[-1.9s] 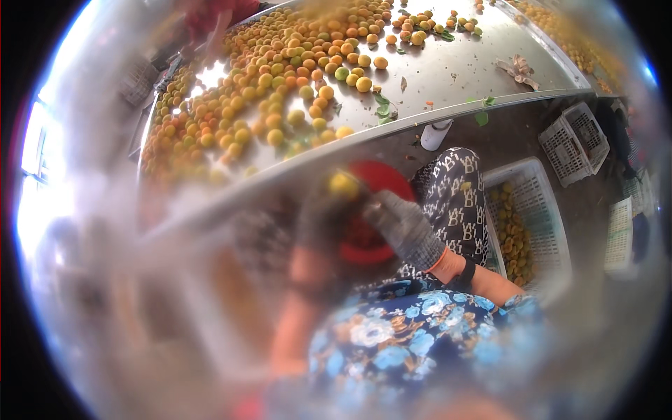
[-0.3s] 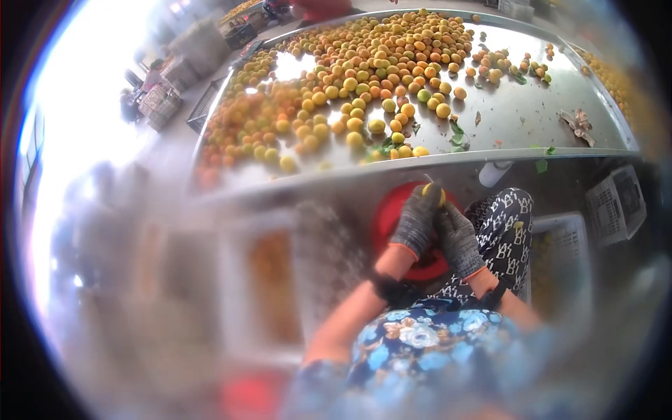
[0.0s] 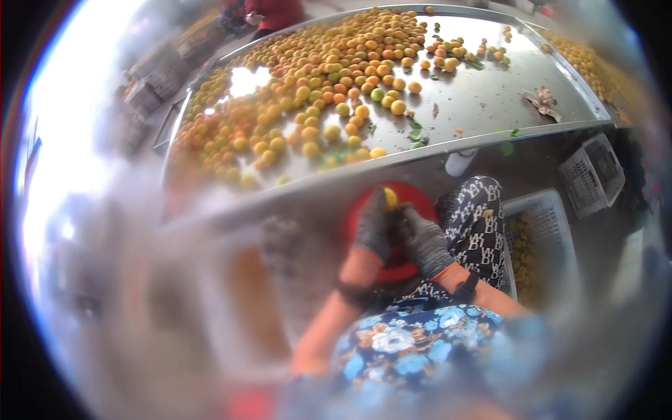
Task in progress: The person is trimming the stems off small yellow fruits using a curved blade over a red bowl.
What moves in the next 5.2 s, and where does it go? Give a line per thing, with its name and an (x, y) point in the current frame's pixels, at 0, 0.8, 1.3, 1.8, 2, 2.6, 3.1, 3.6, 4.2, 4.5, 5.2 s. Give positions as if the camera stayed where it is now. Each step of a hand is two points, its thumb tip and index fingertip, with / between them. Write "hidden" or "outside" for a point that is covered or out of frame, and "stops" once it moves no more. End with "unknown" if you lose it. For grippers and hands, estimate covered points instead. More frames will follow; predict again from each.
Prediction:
curved knife with red handle: (398, 195) (395, 206) (413, 202) (412, 205) (421, 205) (446, 198) (464, 176) (477, 178) (478, 169) (474, 172) (448, 174)
yellow apricot: (387, 198) (394, 205) (396, 210) (399, 214) (408, 218) (386, 220) (403, 227) (424, 227) (426, 230) (425, 232) (409, 252)
left hand: (377, 186)/(392, 195) (384, 197)/(400, 203) (382, 201)/(397, 201) (409, 212)/(410, 212) (402, 215)/(414, 214) (367, 214)/(389, 220) (390, 212)/(410, 220) (409, 208)/(428, 222) (414, 213)/(426, 224) (429, 226)/(423, 225) (408, 216)/(414, 219)
right hand: (398, 224)/(400, 207) (387, 222)/(383, 221) (400, 221)/(404, 202) (402, 227)/(397, 209) (404, 228)/(399, 209) (435, 216)/(421, 205) (436, 190)/(433, 186) (443, 185)/(450, 175) (451, 170)/(454, 169) (450, 167)/(449, 171) (415, 186)/(418, 182)

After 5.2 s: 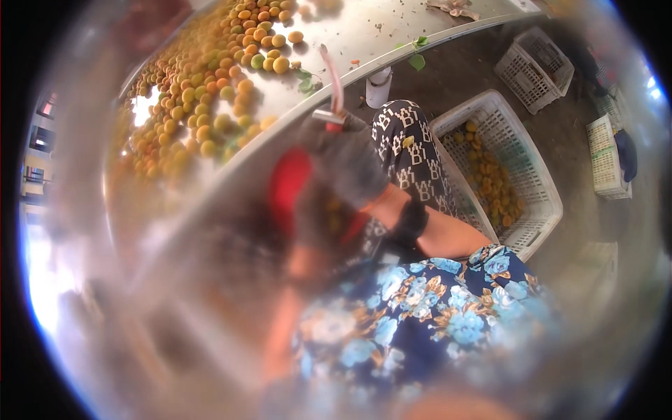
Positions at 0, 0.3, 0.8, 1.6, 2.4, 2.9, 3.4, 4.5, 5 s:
curved knife with red handle: (335, 114) (279, 205) (310, 161) hidden (335, 166) (330, 178) (331, 180) (291, 193) (301, 164)
yellow apricot: (335, 215) (325, 210) (311, 201) hidden hidden hidden hidden hidden hidden
yellow-green apricot: (208, 149) (208, 149) (208, 149) (208, 149) (208, 149) hidden hidden (250, 193) (264, 183)
left hand: (317, 177)/(329, 177) (304, 176)/(321, 177) (284, 172)/(304, 173) (278, 184)/(293, 188) (282, 131)/(279, 126) (210, 164)/(203, 149) (205, 155)/(193, 146) (260, 203)/(244, 178) (276, 186)/(257, 170)
right hand: (298, 145)/(303, 138) (278, 204)/(281, 190) (307, 171)/(306, 160) (301, 195)/(302, 187) (325, 184)/(326, 175) (323, 199)/(323, 189) (322, 202)/(326, 191) (302, 211)/(304, 199) (303, 177)/(310, 166)

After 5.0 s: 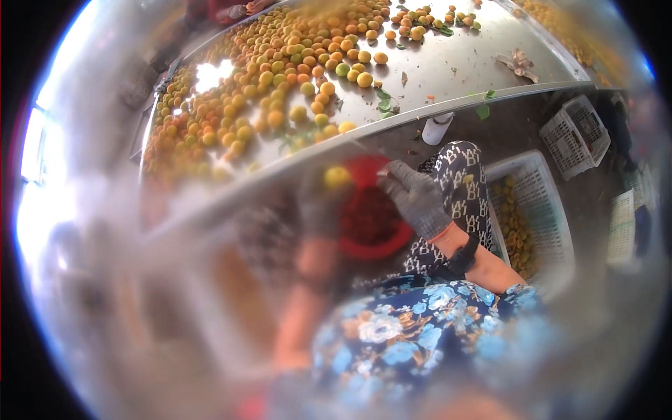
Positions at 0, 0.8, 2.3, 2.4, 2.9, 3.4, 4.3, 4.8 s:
curved knife with red handle: (381, 170) (366, 184) (376, 182) (376, 180) (368, 189) (376, 182) (372, 180) (366, 189)
yellow-green apricot: (336, 178) (344, 180) (364, 176) (364, 174) (349, 173) (364, 176) (362, 174) (362, 184)
left hand: (350, 183)/(335, 165) (350, 182)/(348, 164) (349, 172)/(360, 171) (358, 174)/(363, 171) (325, 164)/(340, 165) (362, 181)/(360, 175) (338, 163)/(353, 166) (347, 171)/(363, 179)
right hand: (381, 181)/(387, 174) (366, 201)/(366, 183) (370, 199)/(372, 188) (370, 196)/(373, 185) (364, 205)/(370, 199) (369, 200)/(374, 193) (361, 201)/(365, 193) (360, 205)/(360, 194)

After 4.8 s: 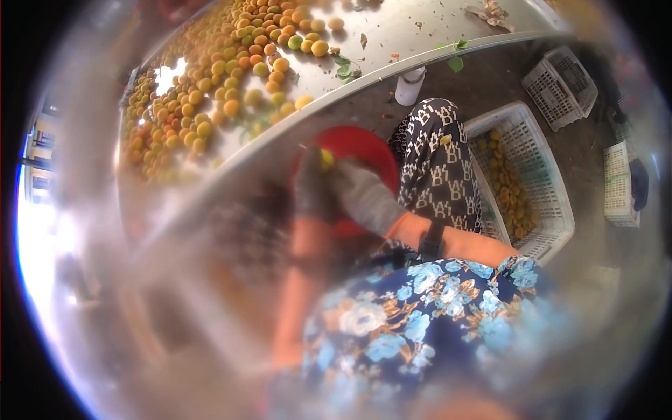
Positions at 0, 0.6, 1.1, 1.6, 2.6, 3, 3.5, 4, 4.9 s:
curved knife with red handle: (332, 166) (335, 166) (336, 164) (339, 171) (335, 173) (339, 166) (338, 169) (334, 169) (340, 149)
yellow-green apricot: (324, 161) (323, 160) (320, 159) (327, 165) (321, 165) (329, 162) (326, 164) (331, 166) (342, 167)
left hand: (306, 149)/(328, 155) (303, 147)/(323, 151) (294, 146)/(328, 151) (305, 155)/(328, 158) (295, 150)/(310, 150) (317, 156)/(319, 153) (309, 148)/(321, 156) (314, 155)/(331, 160) (329, 167)/(349, 167)
right hand: (326, 185)/(326, 171) (326, 189)/(327, 168) (330, 185)/(335, 170) (331, 194)/(329, 183) (337, 187)/(337, 175) (335, 185)/(338, 173) (336, 186)/(335, 173) stops

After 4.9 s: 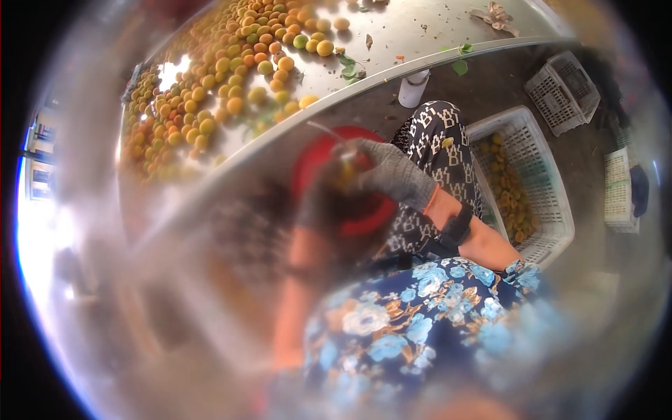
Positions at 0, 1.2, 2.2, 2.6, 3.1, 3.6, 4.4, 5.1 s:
curved knife with red handle: (346, 150) (374, 143) (353, 181) (385, 137) (361, 163) (361, 179) (353, 192) (345, 187)
yellow-green apricot: (349, 168) (351, 164) (333, 180) (335, 186) (339, 185) (325, 178) (326, 183) (322, 186)
left hand: (336, 168)/(355, 168) (334, 161)/(352, 156) (303, 171)/(328, 161) (312, 171)/(340, 167) (322, 170)/(342, 161) (324, 178)/(332, 163) (338, 195)/(327, 171) (327, 193)/(321, 179)
right hand: (346, 190)/(340, 164) (357, 167)/(353, 157) (346, 194)/(341, 172) (362, 166)/(359, 156) (352, 187)/(357, 169) (356, 188)/(359, 180) (359, 193)/(359, 192) (347, 191)/(348, 188)

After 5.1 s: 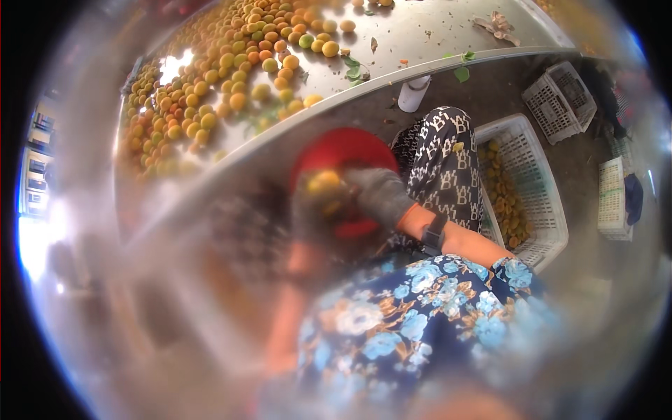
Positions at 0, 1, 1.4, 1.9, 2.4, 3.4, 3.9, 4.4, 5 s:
curved knife with red handle: (346, 186) (389, 119) (400, 93) (400, 99) (396, 105) (396, 104) (397, 102) (376, 113) (388, 111)
yellow-green apricot: (324, 184) (329, 181) (351, 182) (358, 183) (360, 187) (360, 185) (365, 190) (358, 211) (352, 208)
left hand: (330, 191)/(324, 177) (330, 191)/(329, 166) (368, 196)/(359, 165) (371, 188)/(370, 173) (383, 200)/(376, 172) (376, 199)/(368, 171) (360, 182)/(358, 175) (373, 195)/(366, 175) (350, 189)/(358, 183)
right hand: (349, 190)/(349, 187) (366, 136)/(364, 136) (368, 106)/(362, 105) (365, 113)/(365, 109) (352, 132)/(349, 122) (364, 114)/(358, 110) (370, 101)/(367, 108) (345, 125)/(346, 125) (360, 123)/(356, 123)

